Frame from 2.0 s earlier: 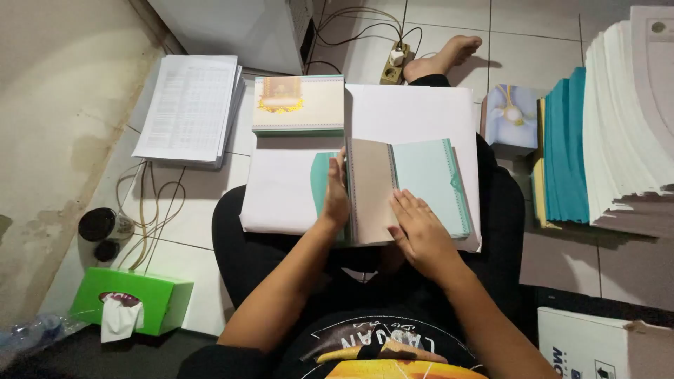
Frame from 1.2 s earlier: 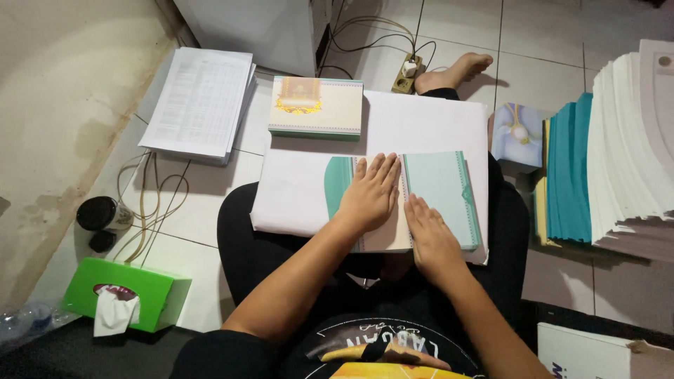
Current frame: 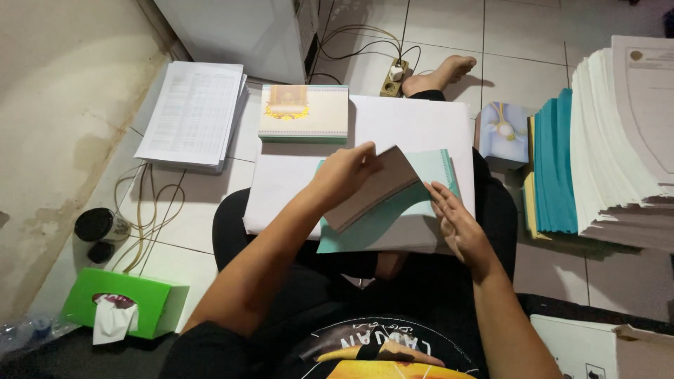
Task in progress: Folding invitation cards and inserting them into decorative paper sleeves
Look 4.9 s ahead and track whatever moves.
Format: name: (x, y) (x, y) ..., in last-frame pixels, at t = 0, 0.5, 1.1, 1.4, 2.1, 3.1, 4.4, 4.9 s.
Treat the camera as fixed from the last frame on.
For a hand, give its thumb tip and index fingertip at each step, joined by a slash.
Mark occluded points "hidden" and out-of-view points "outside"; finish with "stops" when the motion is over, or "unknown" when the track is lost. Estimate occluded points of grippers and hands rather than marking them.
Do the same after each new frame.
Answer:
cream and teal invitation card: (374, 197) (358, 201) stops
left hand: (382, 165)/(371, 166) (354, 189)/(356, 155) (368, 191)/(363, 164) (368, 191)/(364, 165) (354, 189)/(360, 165) (368, 195)/(367, 168) (366, 191)/(362, 164) (376, 246)/(386, 225)
right hand: (442, 209)/(435, 181) (396, 221)/(387, 188) (387, 193)/(370, 168) (399, 233)/(379, 203) (375, 239)/(383, 198) (383, 218)/(385, 186) (376, 203)/(377, 174) (406, 208)/(404, 178)

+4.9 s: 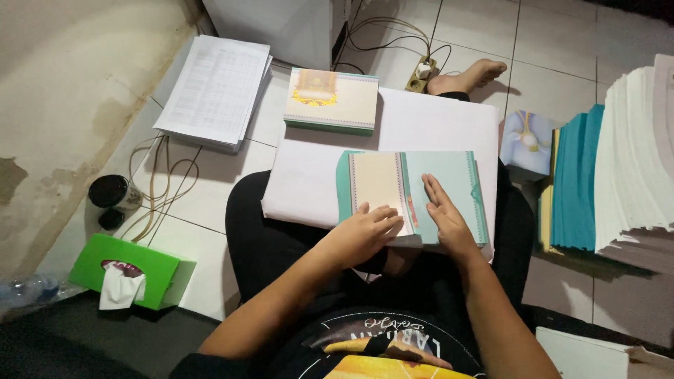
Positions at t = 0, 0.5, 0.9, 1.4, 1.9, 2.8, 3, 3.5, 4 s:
cream and teal invitation card: (381, 195) (357, 114) (341, 93) stops
stack of unfolded teal cards: (423, 196) (423, 196) (423, 196) (423, 196) (414, 194) (422, 190) (416, 194) (419, 191) (409, 186)
left hand: (393, 241)/(406, 221) (322, 115)/(296, 89) (328, 125)/(301, 96) (393, 179)/(393, 159) (429, 224)/(427, 189) (413, 241)/(425, 198) (410, 249)/(423, 200) (335, 176)/(327, 156) (339, 182)/(327, 157)
right hand: (429, 206)/(430, 176) (397, 142)/(400, 134) (371, 117)/(383, 100) (448, 172)/(457, 158) (455, 211)/(480, 197) (505, 200)/(488, 198) (507, 185)/(461, 191) (473, 218)/(482, 193) (468, 221)/(482, 195)

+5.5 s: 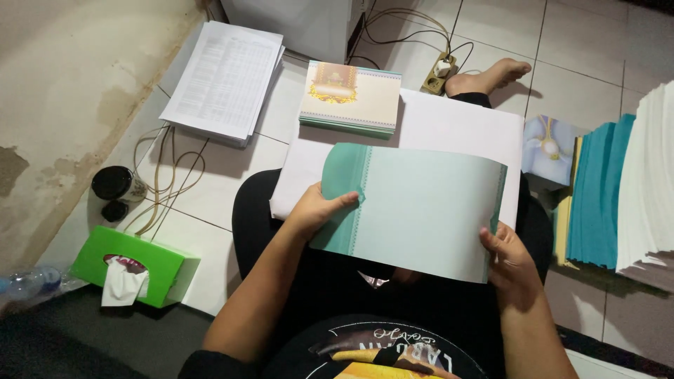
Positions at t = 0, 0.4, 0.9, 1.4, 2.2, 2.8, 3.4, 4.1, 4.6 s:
cream and teal invitation card: hidden hidden hidden hidden hidden (414, 205) (406, 206) (396, 204) (392, 205)
stack of unfolded teal cards: (409, 213) (406, 205) (405, 203) (406, 201) (413, 207) (453, 203) stops
left hand: (366, 195)/(351, 197) (364, 188)/(349, 190) (339, 186)/(336, 195) (346, 187)/(340, 195) (349, 190)/(315, 173) (436, 228)/(438, 193) (432, 212)/(432, 192) (403, 202)/(419, 177) (411, 209)/(437, 192)
right hand: (476, 223)/(470, 221) (473, 219)/(470, 216) (456, 218)/(465, 225) (460, 219)/(462, 228) (474, 216)/(479, 221) (476, 219)/(486, 213) (472, 228)/(448, 207) (438, 196)/(428, 166) (432, 247)/(429, 219)

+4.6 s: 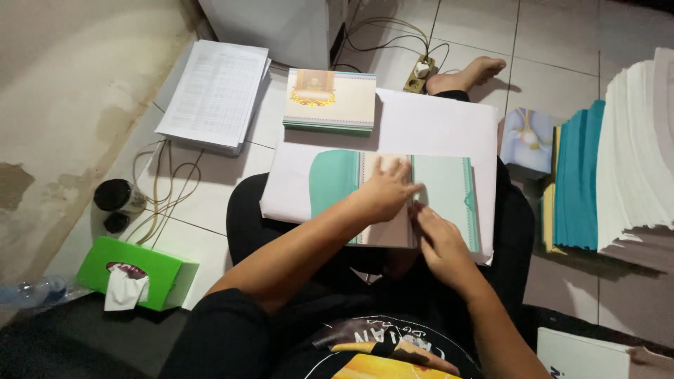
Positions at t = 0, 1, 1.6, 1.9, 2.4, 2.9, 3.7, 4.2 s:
cream and teal invitation card: (379, 199) (396, 197) (382, 205) (381, 202) (385, 205) (381, 202) (385, 195) (381, 196)
left hand: (397, 203)/(421, 185) (366, 171)/(363, 175) (397, 207)/(400, 167) (393, 197)/(395, 170) (394, 199)/(393, 171) (372, 196)/(379, 158) (387, 197)/(402, 187) (393, 199)/(396, 173)
right hand: (419, 237)/(414, 211) (442, 203)/(439, 190) (416, 224)/(406, 213) (414, 216)/(402, 182) (411, 192)/(398, 161) (405, 231)/(415, 188) (425, 204)/(418, 181) (410, 206)/(404, 178)

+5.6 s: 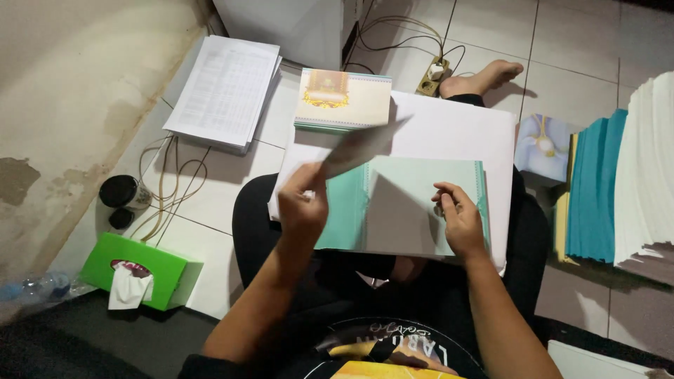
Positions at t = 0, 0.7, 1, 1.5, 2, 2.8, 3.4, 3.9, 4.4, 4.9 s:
cream and teal invitation card: (360, 147) (341, 99) stops
cream and teal invitation card: (398, 205) (398, 205) (398, 205) (400, 206) (388, 205) (386, 207) (383, 207) (386, 205) (397, 206) (408, 196)
left hand: (326, 166)/(335, 167) (356, 143)/(347, 123) (427, 223)/(425, 193) (424, 223)/(424, 195) (405, 198)/(394, 153) (404, 202)/(408, 175) (400, 199)/(400, 171) (395, 204)/(400, 176) (409, 214)/(430, 209) (384, 189)/(378, 165)
right hand: (446, 197)/(433, 187) (426, 203)/(421, 192) (435, 207)/(424, 193) (467, 218)/(486, 199) (415, 230)/(415, 198) (414, 241)/(417, 210) (414, 254)/(420, 224) (430, 220)/(426, 209) (422, 242)/(419, 245) (455, 218)/(458, 193)

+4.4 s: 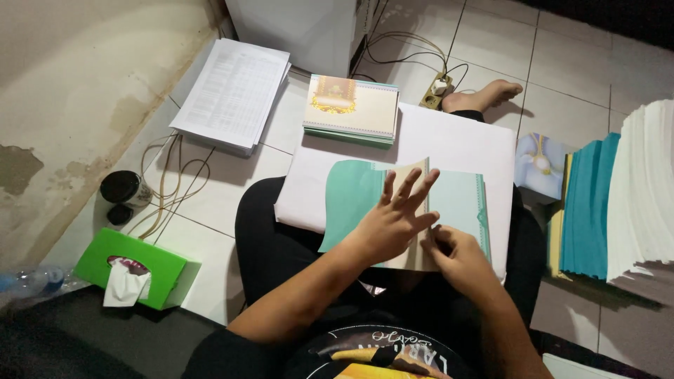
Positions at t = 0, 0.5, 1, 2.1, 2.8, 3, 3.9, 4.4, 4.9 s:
cream and teal invitation card: (402, 213) (415, 203) (410, 217) (394, 213) stops
left hand: (414, 220)/(436, 216) (392, 195)/(387, 172) (390, 216)/(401, 186) (409, 215)/(407, 181) (405, 212)/(404, 179) (402, 212)/(402, 179) (397, 214)/(410, 203) (403, 209)/(404, 181) (403, 208)/(402, 180)
right hand: (426, 248)/(423, 251) (459, 226)/(463, 202) (438, 233)/(462, 209) (420, 211)/(411, 181) (423, 215)/(411, 188) (429, 250)/(417, 219) (440, 225)/(412, 219) (414, 217)/(409, 190) (416, 190)/(405, 163)

